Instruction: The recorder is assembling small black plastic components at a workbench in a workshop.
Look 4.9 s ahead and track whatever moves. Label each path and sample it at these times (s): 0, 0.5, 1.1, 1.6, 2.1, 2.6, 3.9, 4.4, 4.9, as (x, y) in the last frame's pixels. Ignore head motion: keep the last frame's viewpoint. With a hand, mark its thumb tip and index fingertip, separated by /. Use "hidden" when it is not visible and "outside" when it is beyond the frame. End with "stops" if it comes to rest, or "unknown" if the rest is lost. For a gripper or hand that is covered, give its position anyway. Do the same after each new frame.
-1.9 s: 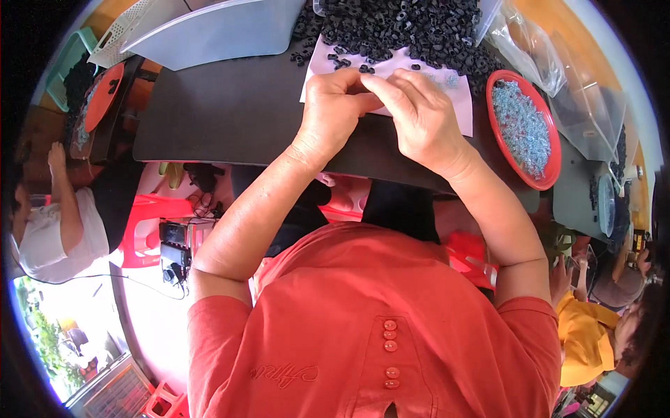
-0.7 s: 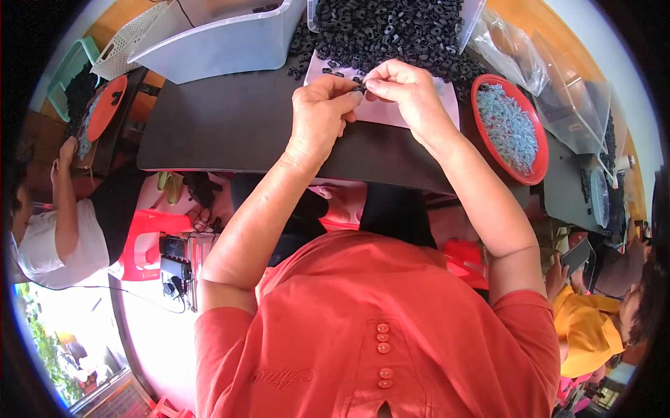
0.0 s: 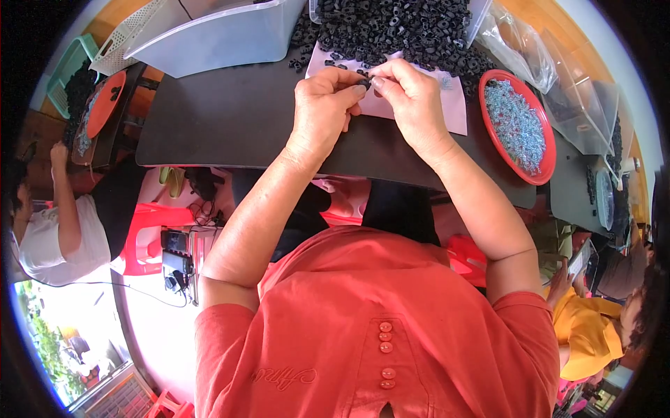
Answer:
left hand: (364, 87)/(364, 82) (364, 88)/(365, 83) (365, 88)/(366, 83) (365, 90)/(365, 83) (357, 89)/(355, 85) (359, 88)/(359, 82) outside (389, 81)/(388, 71) (401, 85)/(397, 81)
right hand: (375, 81)/(374, 76) (378, 82)/(377, 78) (379, 82)/(379, 76) (376, 85)/(378, 80) (373, 89)/(367, 78) (373, 87)/(374, 82) (415, 71)/(418, 66) (429, 73)/(427, 69) (433, 64)/(433, 62)

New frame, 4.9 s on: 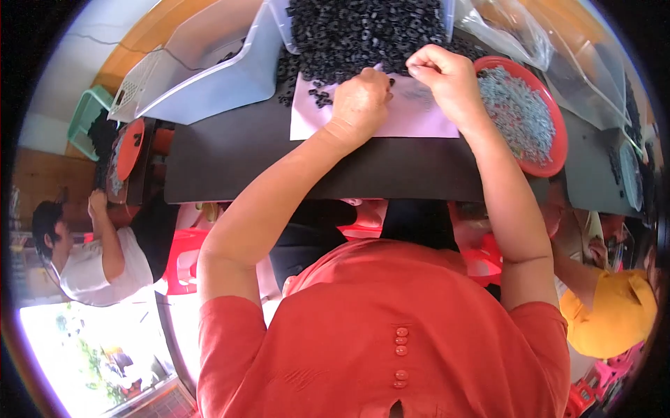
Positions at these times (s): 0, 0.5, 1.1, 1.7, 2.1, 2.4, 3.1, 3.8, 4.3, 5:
tiny metal spring: hidden (395, 76) (383, 76) (384, 77) (388, 78) (382, 88) (370, 89) (367, 99) hidden hidden
small black plastic clip half: hidden hidden hidden hidden hidden hidden (330, 89) (356, 110) (349, 129) (305, 138)
left hand: (388, 96)/(382, 93) (385, 83)/(381, 82) (373, 67)/(376, 75) (376, 77)/(380, 83) (294, 87)/(292, 85) (293, 98)/(287, 94) (327, 96)/(327, 87) (365, 115)/(359, 110) (355, 134)/(354, 131) (310, 144)/(307, 142)
right hand: (410, 69)/(410, 66) (403, 79)/(403, 74) (391, 75)/(392, 77) (393, 83)/(390, 76) (394, 79)/(394, 74) (389, 87)/(391, 84) (379, 87)/(380, 84) (377, 99)/(377, 95) (358, 136)/(350, 125) (296, 102)/(298, 98)

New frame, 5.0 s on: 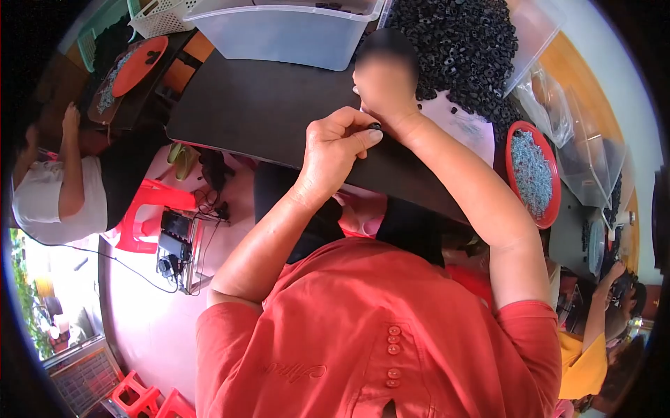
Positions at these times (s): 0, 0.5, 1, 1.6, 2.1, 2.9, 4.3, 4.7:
small black plastic clip half: (375, 126) (394, 106) (431, 106) (429, 106) (427, 110) (430, 114) (431, 114) (430, 120)
small black plastic clip half: hidden (408, 105) (440, 105) (438, 107) (433, 110) (436, 114) (436, 115) (433, 122)
left hand: (378, 135)/(375, 131) (393, 112)/(393, 110) (430, 110)/(431, 109) (429, 112)/(429, 110) (427, 112)/(427, 110) (429, 117)/(428, 113) (430, 117)/(431, 114) (428, 123)/(427, 120)
right hand: (358, 88)/(362, 85) (418, 102)/(411, 98) (448, 104)/(443, 99) (445, 105)/(440, 99) (439, 112)/(437, 104) (444, 114)/(436, 108) (444, 119)/(441, 113) (440, 125)/(442, 123)

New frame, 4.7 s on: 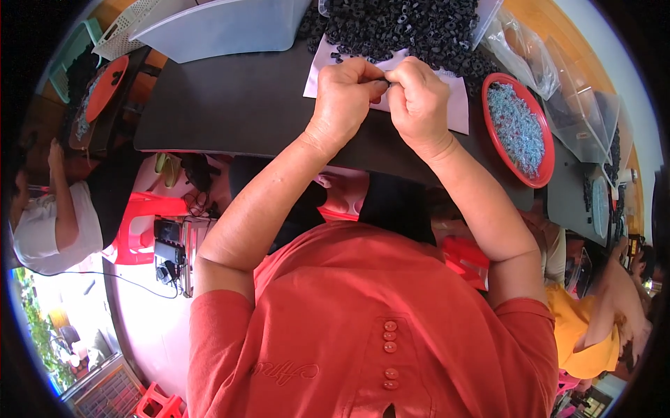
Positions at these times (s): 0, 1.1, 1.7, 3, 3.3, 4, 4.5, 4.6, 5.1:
small black plastic clip half: (388, 83) hidden (387, 71) (387, 70) (386, 69) (388, 74) (385, 78) (385, 79) (382, 74)
right hand: (396, 85)/(396, 81) (400, 87)/(386, 84) (394, 75)/(387, 64) (397, 67)/(389, 62) (393, 69)/(389, 66) (398, 71)/(392, 71) (391, 77)/(388, 78) (390, 78)/(388, 79) (391, 75)/(385, 71)

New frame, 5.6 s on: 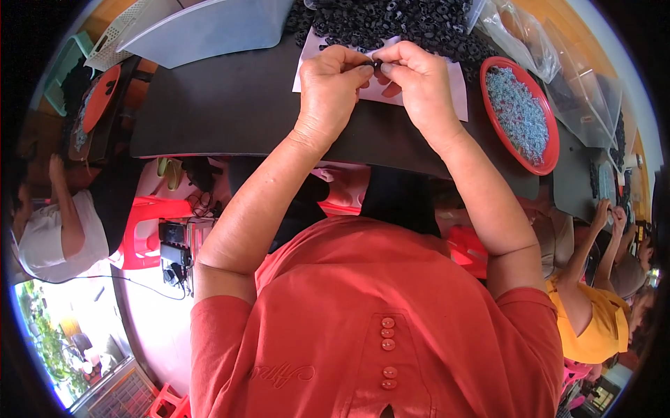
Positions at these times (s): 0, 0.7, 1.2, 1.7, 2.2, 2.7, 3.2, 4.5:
left hand: (369, 69)/(368, 67) (364, 58)/(366, 58) (365, 63)/(370, 62) (360, 64)/(368, 70) (362, 66)/(369, 76) outside (284, 64)/(275, 59) (293, 53)/(290, 45)
right hand: (383, 65)/(374, 60) (377, 67)/(380, 46) (373, 76)/(378, 56) (365, 79)/(372, 59) (360, 92)/(372, 69) (314, 32)/(311, 30) (307, 38)/(304, 37) (419, 72)/(415, 69)

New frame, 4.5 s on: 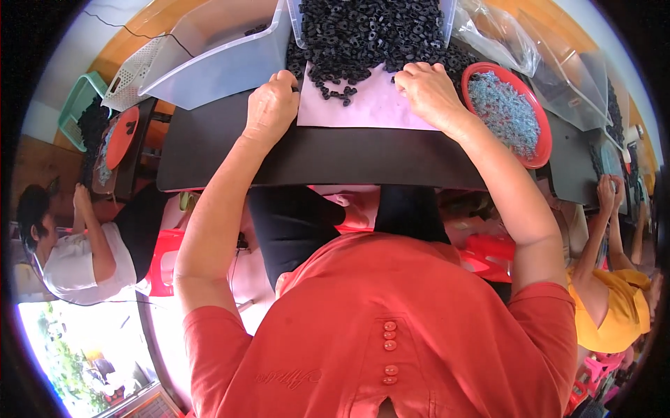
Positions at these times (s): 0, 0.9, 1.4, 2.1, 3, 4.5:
tiny metal spring: hidden (375, 75) (373, 76) (364, 91) stops
small black plastic clip half: hidden hidden hidden (331, 105) (335, 107) (368, 100)
left hand: (294, 91)/(291, 83) (335, 105)/(334, 92) (368, 78)/(367, 82) (324, 102)/(317, 94) (336, 112)/(332, 104) (360, 102)/(363, 98)
right hand: (408, 93)/(403, 90) (381, 75)/(373, 70) (379, 77)/(373, 74) (368, 89)/(367, 90) (368, 91)/(368, 93) (376, 87)/(377, 87)

